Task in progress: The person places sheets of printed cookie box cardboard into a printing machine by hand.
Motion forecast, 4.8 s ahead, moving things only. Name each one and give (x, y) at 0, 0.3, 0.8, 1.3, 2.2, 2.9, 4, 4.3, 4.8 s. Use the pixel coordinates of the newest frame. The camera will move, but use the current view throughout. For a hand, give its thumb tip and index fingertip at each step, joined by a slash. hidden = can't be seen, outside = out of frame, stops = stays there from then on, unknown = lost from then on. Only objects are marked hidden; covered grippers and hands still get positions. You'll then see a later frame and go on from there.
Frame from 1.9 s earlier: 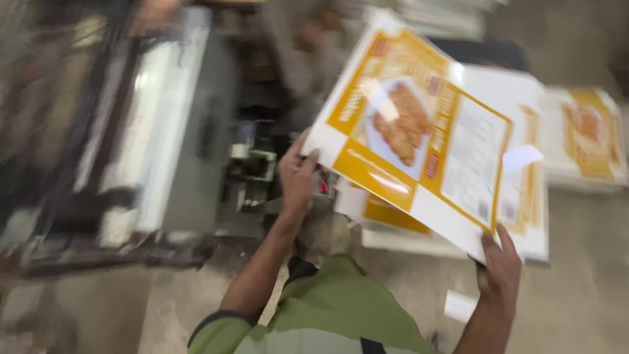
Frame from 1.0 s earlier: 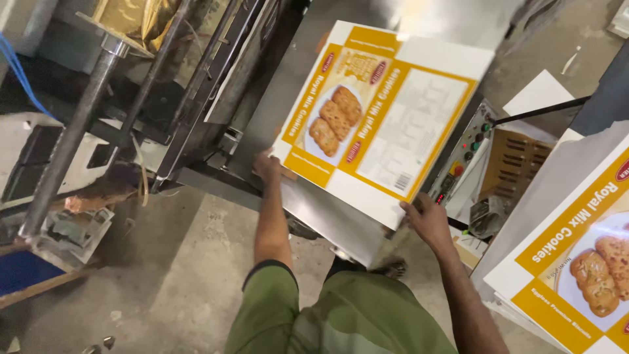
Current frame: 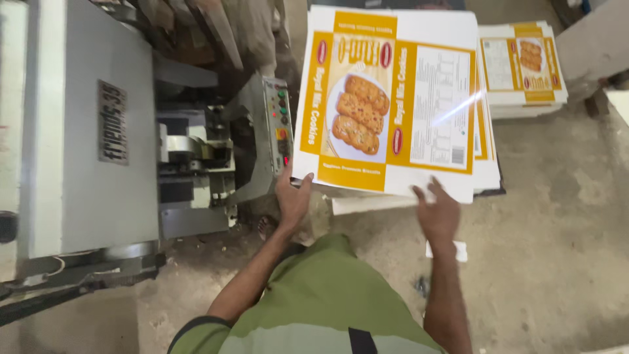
printed cookie box sheet: (388, 103) (357, 107) (224, 119) (206, 131) hidden hidden hidden hidden hidden
printed cookie box sheet: hidden (426, 126) (426, 126) (426, 126) (403, 108) (241, 118) hidden hidden (112, 147)
printed cookie box sheet: hidden hidden hidden hidden hidden (394, 122) (403, 101) (407, 104) (336, 73)
left hand: (309, 173)/(296, 155) (252, 139)/(240, 118) (174, 193)/(167, 185) (132, 189)/(131, 190) (316, 168)/(306, 147) (182, 189)/(176, 179) (304, 170)/(299, 162) (321, 174)/(302, 151) (235, 145)/(221, 126)
right hand: (418, 190)/(437, 182) (432, 191)/(442, 179) (287, 159)/(296, 145) (253, 170)/(256, 153) (448, 201)/(480, 191) (296, 154)/(304, 141) (400, 190)/(425, 176) (409, 189)/(430, 175) (419, 168)/(428, 152)

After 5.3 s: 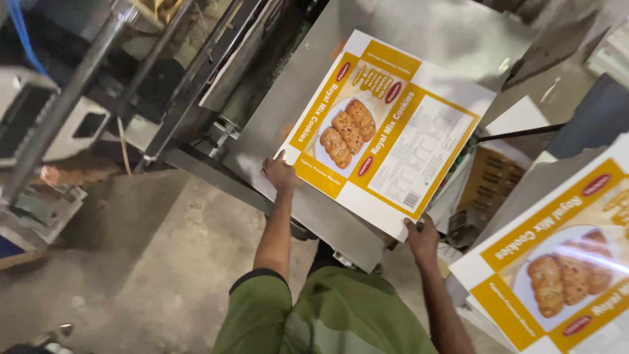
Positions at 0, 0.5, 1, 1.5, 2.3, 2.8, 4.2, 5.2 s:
printed cookie box sheet: (575, 270) (575, 270) (531, 221) (524, 191) (388, 146) hidden hidden hidden
printed cookie box sheet: hidden hidden hidden (607, 315) (607, 315) (594, 256) (406, 139) hidden
printed cookie box sheet: hidden hidden hidden hidden hidden hidden (613, 285) outside
left hand: (284, 162)/(283, 150) (237, 109)/(242, 103) (445, 264)/(443, 243) (442, 223)/(445, 195) (286, 162)/(284, 154) (345, 168)/(352, 158) (306, 162)/(306, 150) (473, 249)/(466, 227)
right hand: (406, 219)/(419, 212) (460, 276)/(474, 250) (511, 344)/(548, 350) outside (411, 221)/(416, 218) (566, 339)/(611, 352) (437, 215)/(454, 207) outside

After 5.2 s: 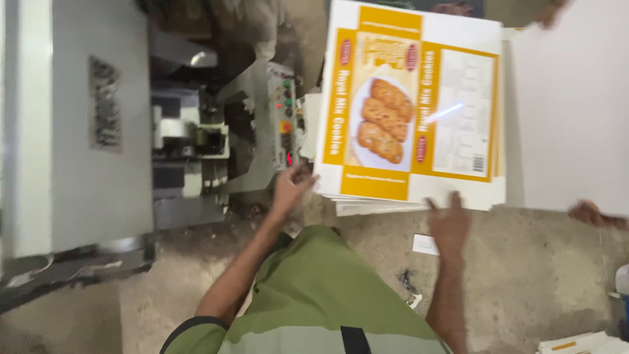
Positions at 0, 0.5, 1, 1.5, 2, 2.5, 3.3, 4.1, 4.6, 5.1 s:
printed cookie box sheet: (411, 103) (406, 124) (260, 93) (212, 116) hidden hidden hidden hidden hidden hidden
printed cookie box sheet: hidden hidden (418, 135) (418, 135) (418, 135) (427, 111) (228, 109) hidden hidden (109, 136)
printed cookie box sheet: hidden hidden hidden hidden hidden hidden (432, 113) (432, 113) (439, 99) (336, 75)
left hand: (315, 175)/(304, 161) (313, 159)/(303, 136) (188, 176)/(179, 164) (148, 190)/(141, 186) (192, 149)/(191, 138) (337, 168)/(324, 145) (171, 186)/(162, 175) (122, 153)/(121, 139) (354, 166)/(340, 146) (229, 140)/(220, 121)
right hand: (431, 197)/(458, 190) (466, 203)/(488, 195) (328, 155)/(337, 139) (266, 164)/(272, 157) (426, 168)/(455, 161) (464, 203)/(492, 197) (298, 161)/(310, 144) (411, 180)/(412, 168) (450, 189)/(470, 184) (418, 159)/(420, 149)

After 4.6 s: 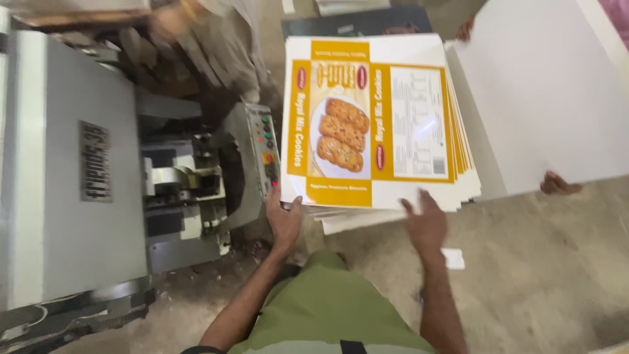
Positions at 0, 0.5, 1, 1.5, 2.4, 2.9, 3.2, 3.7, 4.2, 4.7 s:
printed cookie box sheet: (369, 123) (251, 122) (149, 161) outside outside outside hidden hidden hidden hidden
printed cookie box sheet: hidden (425, 134) (425, 134) (425, 134) (382, 121) (268, 122) (248, 159) hidden hidden hidden
printed cookie box sheet: hidden hidden hidden hidden hidden (381, 128) (381, 128) (381, 128) (373, 98) (330, 110)
left hand: (299, 198)/(283, 181) (178, 193)/(168, 178) (138, 243)/(129, 236) (55, 229)/(52, 219) (295, 176)/(282, 155) (172, 211)/(166, 200) (158, 233)/(151, 225) (60, 212)/(57, 205) (299, 176)/(280, 159) (228, 157)/(215, 140)
right hand: (404, 204)/(425, 196) (355, 181)/(359, 172) (256, 197)/(263, 185) (270, 191)/(275, 171) (423, 195)/(446, 185) (292, 170)/(304, 153) (270, 189)/(277, 179) (276, 185)/(278, 157) (392, 184)/(416, 171) (405, 177)/(412, 160)

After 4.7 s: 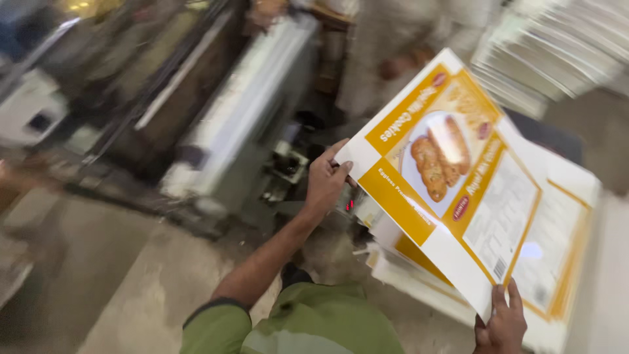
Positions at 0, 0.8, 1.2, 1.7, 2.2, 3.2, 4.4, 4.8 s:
printed cookie box sheet: (452, 177) (312, 138) hidden hidden hidden hidden hidden hidden
printed cookie box sheet: (545, 246) (545, 246) (545, 246) (488, 190) (461, 159) (304, 124) hidden hidden
printed cookie box sheet: hidden hidden hidden hidden (545, 228) (545, 228) (468, 143) (358, 126)
left hand: (348, 166)/(346, 145) (226, 169)/(224, 163) (204, 124)/(204, 120) (404, 219)/(395, 197) (365, 142)/(363, 119) (228, 136)/(227, 131) (367, 128)/(363, 103) (276, 150)/(274, 138)
right hand: (491, 284)/(508, 273) (336, 187)/(342, 186) (385, 202)/(401, 184) (487, 276)/(516, 282) unknown

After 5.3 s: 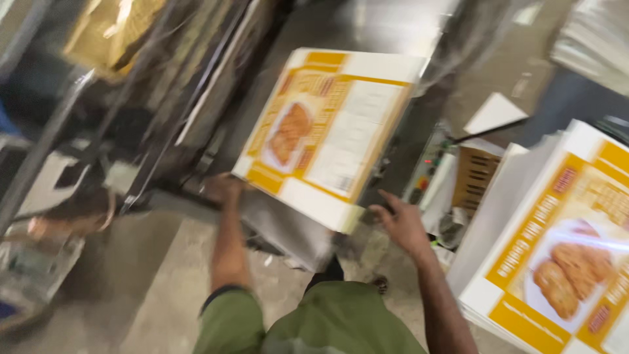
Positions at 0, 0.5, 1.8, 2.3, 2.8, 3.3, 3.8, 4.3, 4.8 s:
printed cookie box sheet: (575, 261) (537, 217) (379, 133) (316, 112) (326, 95) (338, 75) (353, 51) hidden hidden
printed cookie box sheet: hidden hidden (587, 249) (587, 249) (610, 214) (628, 263) (416, 147) (354, 135) hidden
left hand: (235, 173)/(233, 167) (428, 223)/(424, 205) (294, 173)/(289, 160) (255, 149)/(256, 144) (462, 234)/(451, 204) (487, 240)/(489, 214) (312, 173)/(311, 161) (267, 172)/(260, 171) (410, 189)/(411, 176)
right hand: (378, 214)/(384, 197) (580, 331)/(623, 344) (427, 208)/(439, 199) (381, 215)/(381, 190) (568, 311)/(607, 323) outside (455, 213)/(471, 201) (405, 203)/(408, 193) (595, 320)/outside

